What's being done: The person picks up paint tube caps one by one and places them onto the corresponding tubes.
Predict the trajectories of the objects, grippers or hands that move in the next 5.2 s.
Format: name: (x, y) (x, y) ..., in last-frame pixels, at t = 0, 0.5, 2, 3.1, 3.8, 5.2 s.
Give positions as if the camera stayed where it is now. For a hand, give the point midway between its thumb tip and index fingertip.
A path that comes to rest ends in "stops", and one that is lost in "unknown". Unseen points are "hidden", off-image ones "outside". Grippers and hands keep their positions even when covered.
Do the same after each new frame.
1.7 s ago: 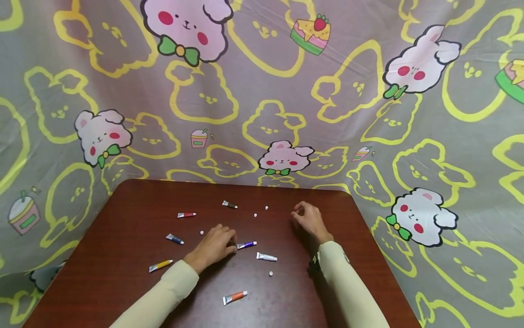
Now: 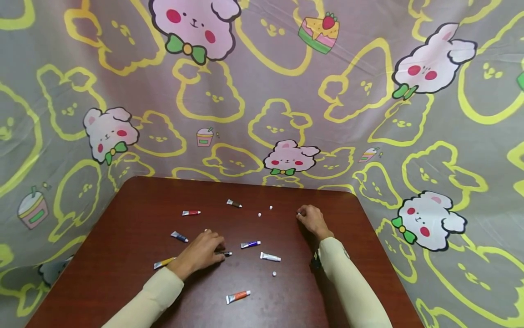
black paint tube: (224, 254) (223, 254) (226, 250) (228, 248) (230, 248) (234, 246)
small white cap: (299, 215) (298, 215) hidden (293, 226) hidden (281, 234)
left hand: (223, 254) (222, 254) (225, 251) (226, 249) (228, 250) (232, 248)
right hand: (298, 215) (297, 215) (296, 222) (291, 228) (288, 231) (278, 236)

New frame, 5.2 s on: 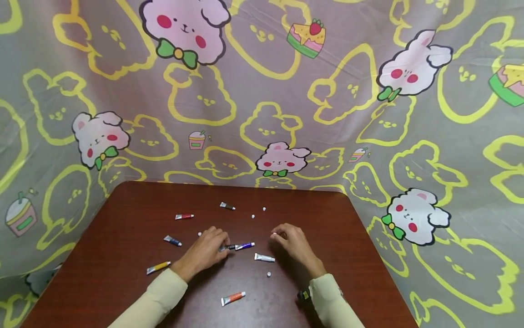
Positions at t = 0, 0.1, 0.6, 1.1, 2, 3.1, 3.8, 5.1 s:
small white cap: (274, 234) (273, 235) (267, 237) (261, 241) (251, 246) (244, 249) hidden (247, 246)
left hand: (226, 249) (227, 250) (229, 249) (230, 249) (234, 251) (234, 252) (236, 250) (238, 249)
right hand: (271, 236) (270, 237) (264, 241) (259, 243) (249, 249) (243, 251) (243, 248) (247, 247)

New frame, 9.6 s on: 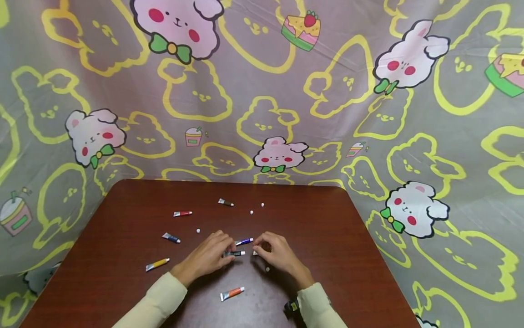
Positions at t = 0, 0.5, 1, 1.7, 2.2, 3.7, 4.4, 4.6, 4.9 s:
black paint tube: (233, 253) (228, 263) (226, 266) stops
small white cap: (243, 253) (237, 263) (234, 266) stops
orange paint tube: (232, 292) (232, 292) (232, 292) (232, 292) (232, 292) (233, 293) (233, 288) (231, 281) (231, 274)
left hand: (233, 256) (227, 264) (224, 268) (225, 270) (225, 271) (233, 295) (231, 290) (230, 283) (229, 277)
right hand: (253, 248) (256, 253) (259, 259) (263, 265) (265, 268) (266, 275) (266, 272) (265, 269) (263, 267)

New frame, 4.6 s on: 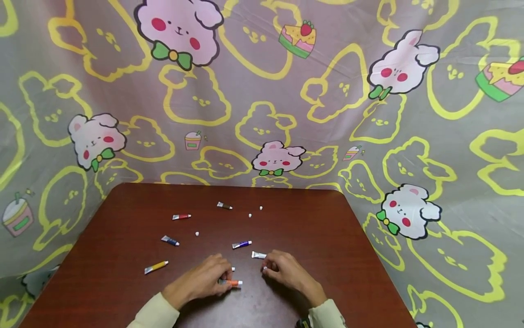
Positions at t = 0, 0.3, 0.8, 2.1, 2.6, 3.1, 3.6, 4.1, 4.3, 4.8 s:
orange paint tube: (230, 282) (230, 275) (233, 266) (222, 256) stops
small white cap: (264, 268) (262, 266) (257, 260) (253, 256) (251, 255) (248, 255) (247, 253) (244, 252) (244, 251) (241, 250)
yellow paint tube: (156, 267) (156, 267) (156, 267) (156, 267) (156, 267) (156, 267) (156, 267) (160, 262) (167, 258) (191, 249)
left hand: (228, 285) (228, 278) (231, 268) (220, 258) (211, 259) (186, 261) (167, 265) (161, 266) (168, 263) (194, 254)
right hand: (263, 271) (261, 268) (256, 263) (251, 259) (248, 259) (246, 259) (245, 255) (242, 253) stops

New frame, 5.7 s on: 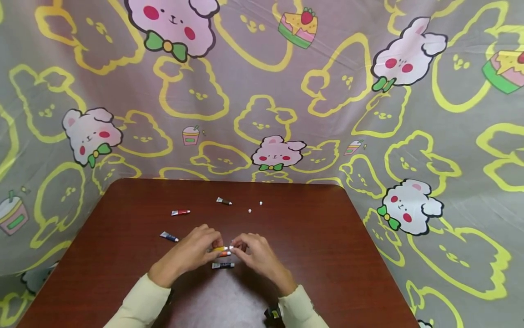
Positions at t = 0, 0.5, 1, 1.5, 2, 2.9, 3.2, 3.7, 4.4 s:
small white cap: (232, 247) (230, 248) (229, 247) (230, 246) (232, 245) (233, 245) (234, 245) (235, 244) (227, 233)
yellow paint tube: (219, 250) (220, 250) (220, 249) (221, 248) (221, 246) (222, 247) (222, 247) (224, 246) (218, 236)
left hand: (220, 252) (221, 252) (221, 252) (224, 250) (225, 249) (226, 249) (226, 249) (228, 249) (220, 237)
right hand: (231, 250) (229, 250) (228, 249) (234, 248) (229, 243) (231, 247) (233, 247) (235, 246) (248, 233)

